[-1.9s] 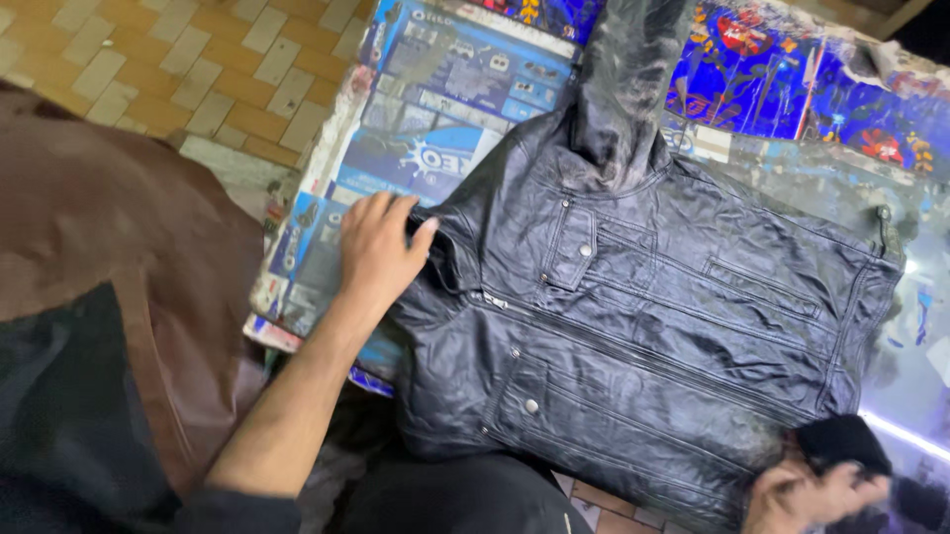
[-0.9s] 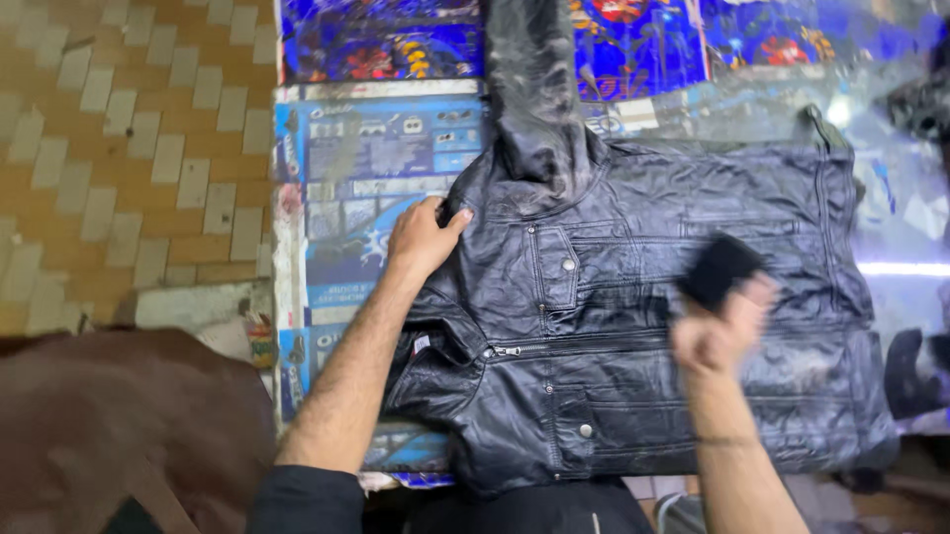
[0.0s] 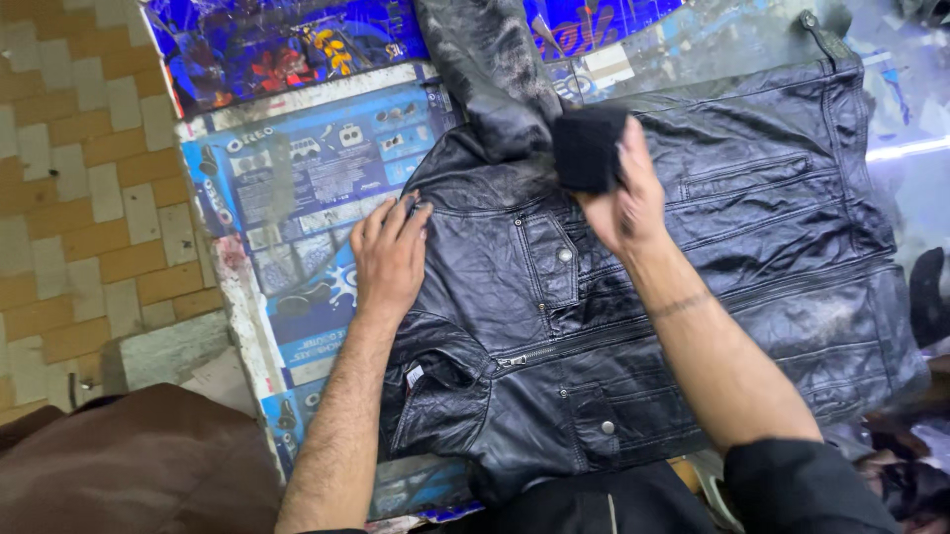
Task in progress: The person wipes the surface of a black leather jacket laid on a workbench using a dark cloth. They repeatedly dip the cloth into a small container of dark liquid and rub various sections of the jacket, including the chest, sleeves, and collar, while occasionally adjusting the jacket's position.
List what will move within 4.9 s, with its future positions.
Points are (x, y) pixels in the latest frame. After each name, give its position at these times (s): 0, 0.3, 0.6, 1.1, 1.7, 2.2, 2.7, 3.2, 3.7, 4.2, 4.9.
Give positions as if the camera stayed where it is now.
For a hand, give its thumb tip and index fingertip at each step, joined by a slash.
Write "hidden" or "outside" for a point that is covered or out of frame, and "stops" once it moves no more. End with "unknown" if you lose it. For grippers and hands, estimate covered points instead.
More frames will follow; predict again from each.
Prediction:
black leather jacket: (631, 289) (638, 285) (625, 287) (620, 279) (605, 278) (607, 278) (605, 282) (629, 284) (627, 291) (610, 302) (611, 303)
dark wiping cloth pad: (589, 148) (539, 252) (503, 225) (502, 263) (463, 224) (419, 204) (436, 236) (534, 242) (462, 282) (408, 302) (485, 231)
left hand: (421, 234)/(426, 206) (420, 234)/(412, 193) (411, 232)/(405, 189) (405, 228)/(398, 186) (374, 225)/(366, 182) (348, 220)/(349, 171) (346, 222)/(348, 175) (366, 231)/(356, 181) (408, 329)/(392, 326) (403, 344)/(394, 349) (405, 342)/(396, 350)
right hand: (615, 149)/(599, 121) (548, 271)/(549, 238) (519, 242)/(496, 225) (528, 290)/(493, 279) (473, 238)/(448, 231) (439, 220)/(410, 213) (451, 260)/(425, 254) (544, 257)/(525, 235) (495, 305)/(460, 301) (446, 291)/(418, 299) (513, 255)/(480, 252)

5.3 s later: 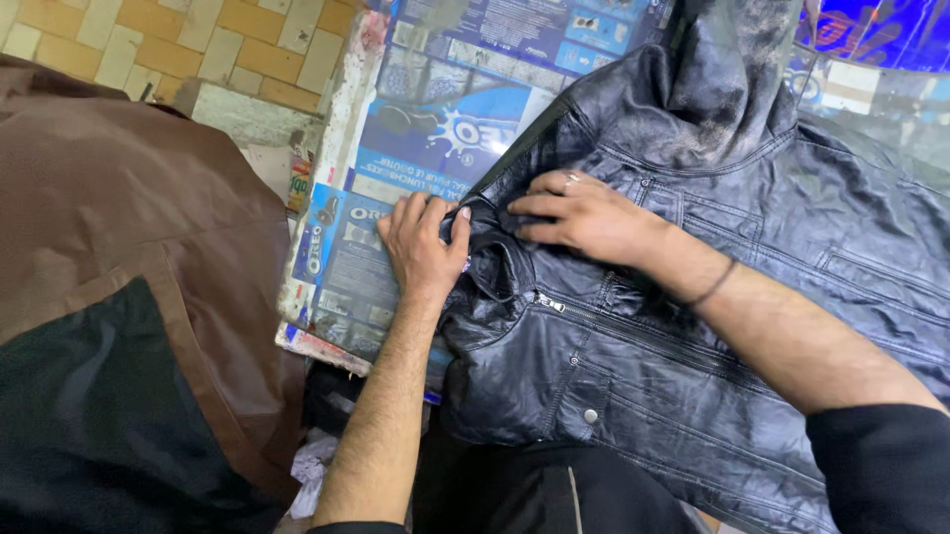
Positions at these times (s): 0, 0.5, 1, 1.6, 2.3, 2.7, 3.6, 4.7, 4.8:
black leather jacket: (683, 311) (693, 305) (690, 302) (689, 316) (693, 308) (691, 303) (687, 278) (679, 290) (676, 288)
dark wiping cloth pad: (528, 217) (585, 196) (598, 176) (553, 232) (541, 262) (578, 286) (586, 249) (550, 228) (585, 224)
left hand: (465, 211)/(451, 213) (467, 222)/(448, 187) (506, 269)/(499, 248) (499, 273)/(496, 252) (500, 297)/(502, 277) (500, 296)/(500, 275) (490, 291)/(493, 274) (455, 212)/(462, 191) (453, 212)/(459, 191)
right hand: (557, 230)/(531, 224) (622, 206)/(591, 198) (601, 222)/(581, 204) (579, 261)/(552, 258) (572, 279)/(536, 259) (591, 315)/(570, 290) (593, 273)/(570, 249) (568, 261)/(539, 237) (587, 259)/(563, 236)

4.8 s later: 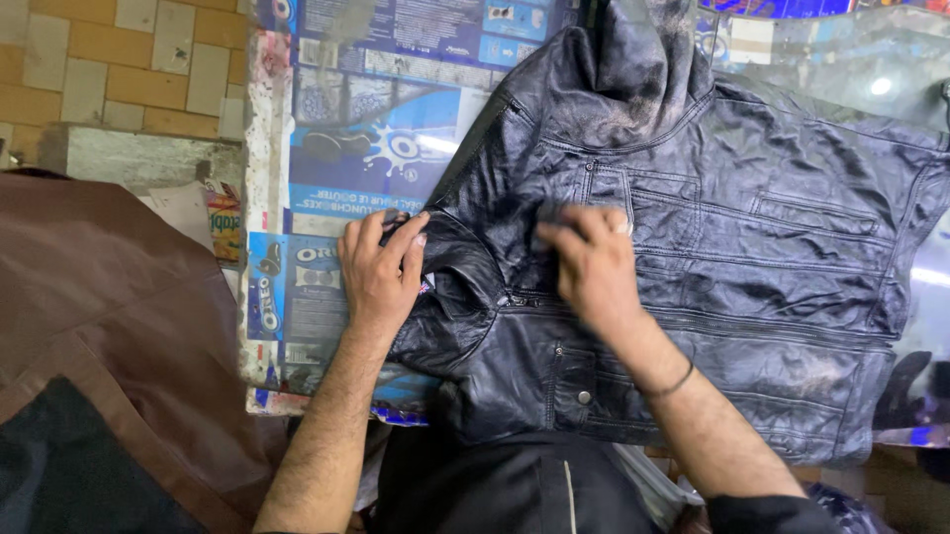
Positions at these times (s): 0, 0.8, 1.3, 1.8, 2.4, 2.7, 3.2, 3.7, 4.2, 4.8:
black leather jacket: (653, 274) (682, 274) (694, 269) (697, 266) (701, 269) (697, 275) (689, 277) (686, 278) (690, 270) (687, 268)
dark wiping cloth pad: (555, 225) (537, 159) (627, 241) (623, 167) (629, 187) (650, 205) (620, 269) (607, 279) (606, 185) (605, 196)
right hand: (563, 259)/(537, 242) (548, 185)/(527, 174) (645, 259)/(628, 235) (637, 188)/(622, 167) (645, 203)/(626, 186) (657, 228)/(637, 209) (633, 290)/(617, 266) (623, 293)/(609, 272) (615, 205)/(596, 186) (613, 214)/(602, 193)

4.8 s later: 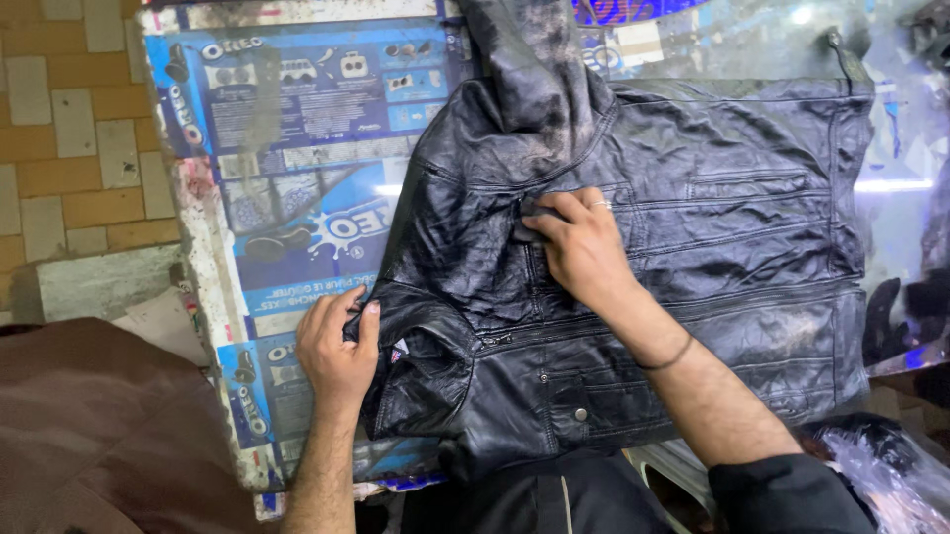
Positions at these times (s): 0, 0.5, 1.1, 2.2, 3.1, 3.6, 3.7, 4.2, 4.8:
dark wiping cloth pad: (536, 217) (535, 231) (539, 241) (546, 318) (556, 284) (518, 201) (546, 193) (591, 298) (726, 359)
left hand: (373, 304)/(361, 291) (371, 305)/(359, 292) (374, 308)/(362, 296) (371, 312)/(361, 299) (374, 314)/(361, 299) (370, 310)/(358, 295) (371, 309)/(360, 296) (377, 309)/(365, 295) (419, 213)/(400, 190)
right hand: (549, 231)/(532, 215) (555, 249)/(528, 240) (557, 255)/(532, 249) (560, 335)/(542, 318) (571, 301)/(552, 287) (538, 214)/(518, 203) (547, 213)/(530, 203) (591, 316)/(577, 298) (726, 368)/(742, 343)

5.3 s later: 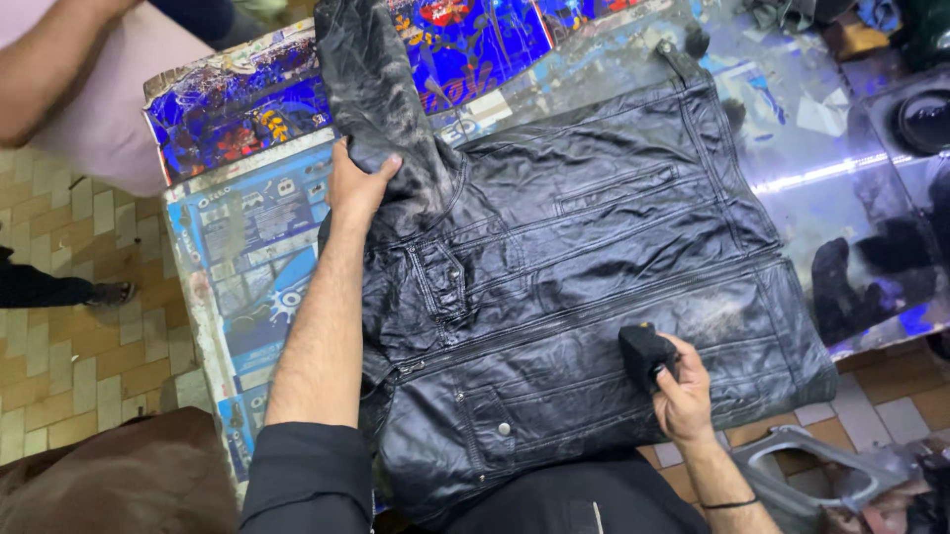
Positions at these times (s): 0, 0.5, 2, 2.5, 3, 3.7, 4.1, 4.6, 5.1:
black leather jacket: (549, 289) (544, 281) (541, 249) (541, 249) (541, 249) (523, 290) (502, 290) (493, 288) (492, 282)
dark wiping cloth pad: (647, 356) (644, 324) outside outside (931, 235) (748, 229) (749, 233) (761, 233) (764, 227)
left hand: (396, 163)/(342, 140) (417, 163)/(412, 128) unknown
right hand: (657, 366)/(660, 336) (647, 333)/(656, 303) outside outside outside (786, 241)/(794, 213) (761, 237)/(768, 210) (753, 235)/(758, 210) (756, 233)/(760, 210)

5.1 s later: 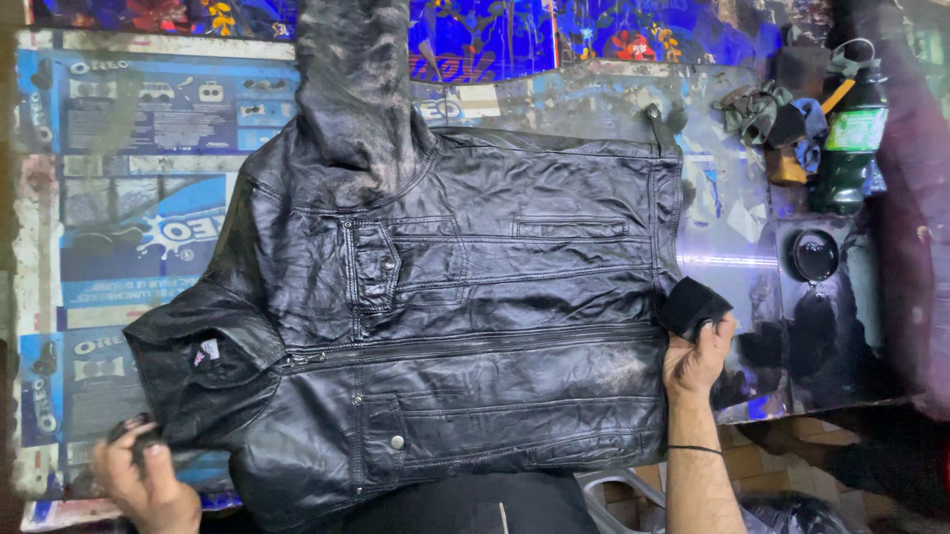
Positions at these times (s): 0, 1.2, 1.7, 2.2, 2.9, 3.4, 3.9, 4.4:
black leather jacket: (453, 304) (463, 296) (454, 301) (458, 301) (442, 246) (445, 229) (440, 248) (440, 291)
dark wiping cloth pad: (693, 307) (807, 336) stops
left hand: (158, 444)/(151, 441) (281, 82)/(266, 105) (318, 72)/(310, 75) outside (150, 403)/(121, 400) (262, 384)/(243, 385) (230, 419)/(225, 435) (255, 451)/(216, 457)
right hand: (706, 320)/(713, 300) (687, 171)/(692, 164) (674, 157)/(671, 163) (721, 125)/(720, 134) (732, 346)/(724, 331) (707, 366)/(702, 358) (714, 382)/(703, 384) (685, 400)/(698, 378)

